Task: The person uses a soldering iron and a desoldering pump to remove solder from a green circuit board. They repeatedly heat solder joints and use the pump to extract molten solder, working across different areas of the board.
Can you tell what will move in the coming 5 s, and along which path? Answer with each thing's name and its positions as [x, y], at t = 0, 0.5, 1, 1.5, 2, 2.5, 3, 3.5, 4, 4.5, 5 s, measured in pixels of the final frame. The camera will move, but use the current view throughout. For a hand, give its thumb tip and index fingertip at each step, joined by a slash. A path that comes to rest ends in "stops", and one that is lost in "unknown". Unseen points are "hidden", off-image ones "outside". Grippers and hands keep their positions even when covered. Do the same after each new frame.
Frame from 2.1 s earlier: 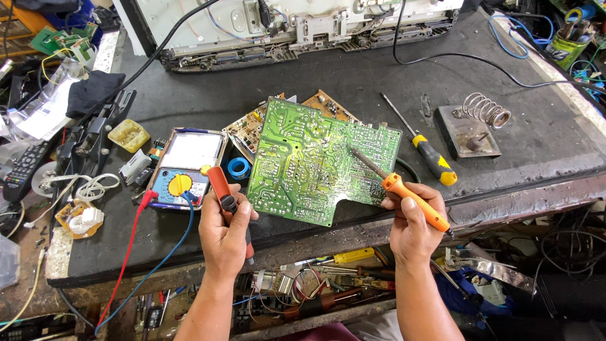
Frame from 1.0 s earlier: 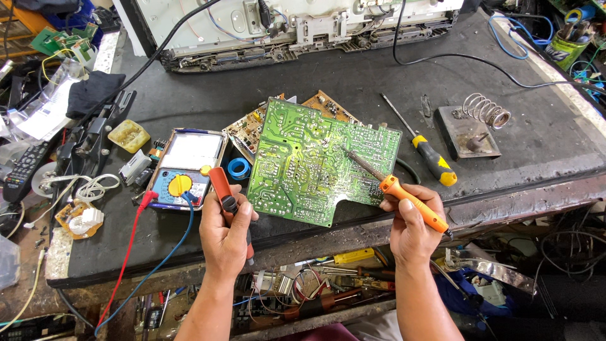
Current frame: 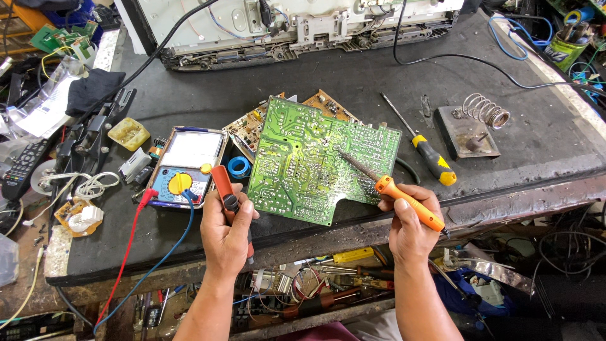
orange soldering iron: [388, 188] [389, 188] [383, 195] [382, 195] [380, 195] [383, 191] [390, 184] [397, 172] stops
red desoldering pump: [231, 202] [231, 202] [228, 202] [248, 193] stops
left hand: [247, 204]/[241, 188] [249, 204]/[241, 189] [253, 202]/[237, 184] [268, 205]/[253, 174] stops
right hand: [399, 199]/[403, 188] [398, 199]/[402, 188] [389, 205]/[398, 196] [387, 205]/[396, 197] [384, 205]/[393, 197] [387, 201]/[393, 191] [398, 196]/[402, 186] [411, 184]/[410, 169] [410, 186]/[410, 171] [411, 184]/[414, 171] [405, 183]/[410, 172]

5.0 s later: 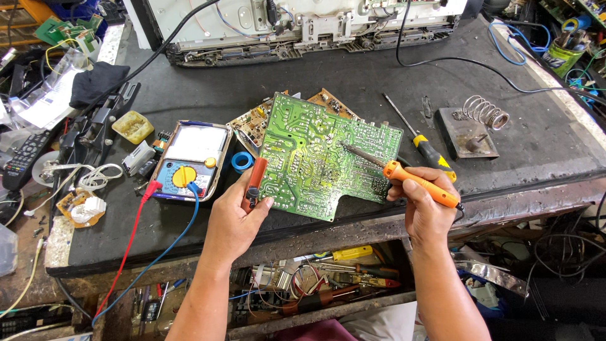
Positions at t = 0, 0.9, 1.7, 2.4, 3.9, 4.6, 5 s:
red desoldering pump: [254, 188] [253, 187] [254, 186] [254, 188] [250, 188] [240, 186] [233, 186]
left hand: [269, 198]/[256, 166] [267, 202]/[254, 170] [268, 201]/[258, 165] [269, 198]/[257, 162] [266, 196]/[254, 170] [252, 191]/[248, 185] [247, 192]/[242, 182]

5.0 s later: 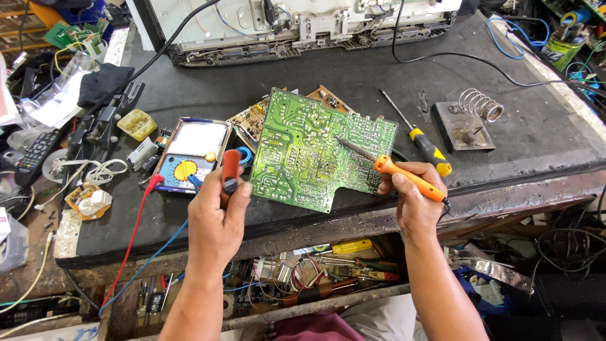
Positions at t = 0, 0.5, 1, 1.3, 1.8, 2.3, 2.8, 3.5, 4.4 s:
orange soldering iron: [388, 167] [386, 167] [386, 166] [387, 166] [400, 175] [392, 163] [388, 165] stops
red desoldering pump: [230, 178] [295, 100] [319, 84] [321, 85] [328, 128] [286, 191] [286, 132] [320, 92] [330, 89]
left hand: [244, 184]/[239, 175] [319, 110]/[319, 91] [338, 94]/[336, 84] [341, 95]/[339, 85] [351, 147]/[359, 137] [290, 192]/[309, 213] [311, 137]/[315, 129] [336, 99]/[338, 86] [347, 101]/[348, 87]
right hand: [395, 174]/[400, 165] [390, 177]/[397, 165] [392, 177]/[397, 168] [392, 177]/[396, 168] [410, 185]/[413, 174] [402, 172]/[407, 163] [399, 172]/[403, 165] [393, 178]/[400, 165] [395, 175]/[399, 167]

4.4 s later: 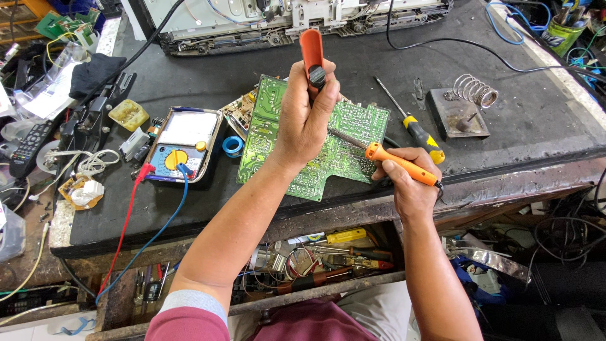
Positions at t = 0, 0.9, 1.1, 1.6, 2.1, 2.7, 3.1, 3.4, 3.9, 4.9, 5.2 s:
orange soldering iron: [379, 154] [378, 154] [379, 155] [404, 154] [387, 154] [380, 153] [383, 143] [385, 139] [386, 126] [380, 108] [381, 111]
red desoldering pump: [315, 73] [315, 71] [316, 71] [351, 92] [274, 189] [234, 150] [239, 149] [241, 149] [242, 148] [223, 133] [272, 97]
left hand: [332, 86]/[334, 71] [331, 81]/[334, 70] [331, 82]/[335, 70] [361, 108]/[360, 98] [263, 192]/[291, 216] [259, 163]/[241, 151] [261, 162]/[239, 141] [260, 161]/[241, 143] [259, 160]/[241, 144] [248, 148]/[248, 143] [299, 105]/[299, 102]
right hand: [386, 162]/[390, 155] [385, 165]/[390, 156] [385, 165]/[391, 155] [416, 166]/[421, 158] [397, 163]/[402, 154] [388, 161]/[395, 151] [388, 154]/[394, 140] [392, 149]/[397, 134] [393, 131]/[397, 116] [387, 118]/[384, 101] [388, 124]/[385, 105]

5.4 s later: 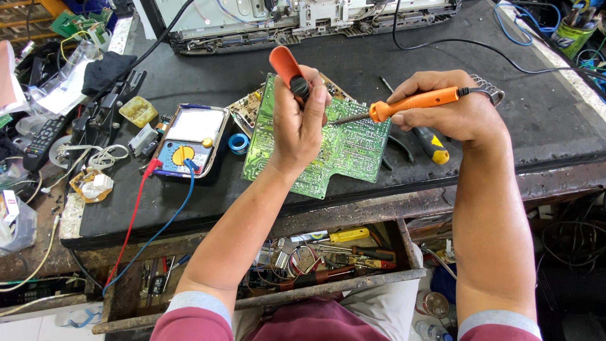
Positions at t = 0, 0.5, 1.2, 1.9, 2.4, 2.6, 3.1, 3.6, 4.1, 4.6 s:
green circuit board: [317, 135] [317, 135] [315, 137] [316, 145] [313, 152] [306, 149] stops
orange soldering iron: [386, 110] [389, 113] [388, 160] [380, 186] [377, 193] [368, 193] [344, 196] stops
red desoldering pump: [296, 83] [317, 80] [257, 106] [238, 127] [225, 148] [219, 158] [214, 171] [215, 168] [212, 172] [211, 176]
left hand: [321, 90]/[318, 85] [339, 96]/[340, 93] [267, 129]/[257, 125] [266, 140]/[256, 130] [262, 140]/[254, 143] [255, 143]/[249, 148] [253, 151]/[245, 158] [254, 149]/[246, 157] [254, 152]/[243, 157] [254, 155]/[242, 158]
right hand: [394, 122]/[391, 104] [394, 126]/[394, 108] [383, 168]/[400, 155] [373, 194]/[396, 185] [364, 200]/[370, 198] [356, 203]/[364, 198] [335, 200]/[347, 198] [333, 209]/[338, 198] [346, 216]/[343, 210] [349, 217]/[342, 208]

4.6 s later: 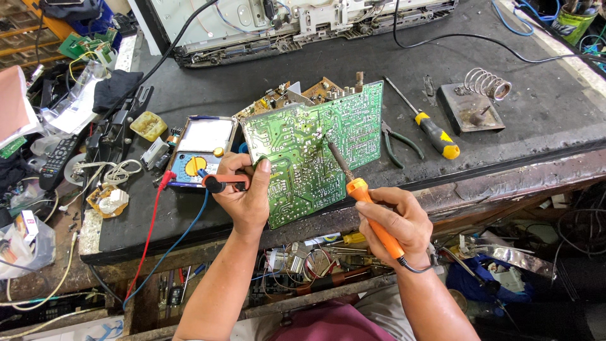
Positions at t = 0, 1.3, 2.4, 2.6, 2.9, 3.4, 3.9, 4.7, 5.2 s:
orange soldering iron: [361, 194] [351, 198] [358, 198] [443, 182] [370, 196] [375, 184] [384, 160] [378, 156] [379, 156]
red desoldering pump: [226, 183] [226, 184] [241, 181] [232, 179] [233, 178] [226, 149] [215, 129] [218, 134] [218, 135]
left hand: [267, 160]/[256, 164] [266, 159]/[254, 162] [271, 156]/[262, 163] [263, 160]/[256, 174] [270, 156]/[262, 170] [271, 145]/[260, 152] [261, 132]/[251, 132] stops
right hand: [365, 216]/[358, 208] [344, 217]/[339, 212] [343, 209]/[353, 213] [430, 196]/[443, 200] [360, 215]/[369, 205] [374, 201]/[380, 188] [386, 172]/[395, 161] [381, 168]/[391, 156] [383, 169]/[391, 154]

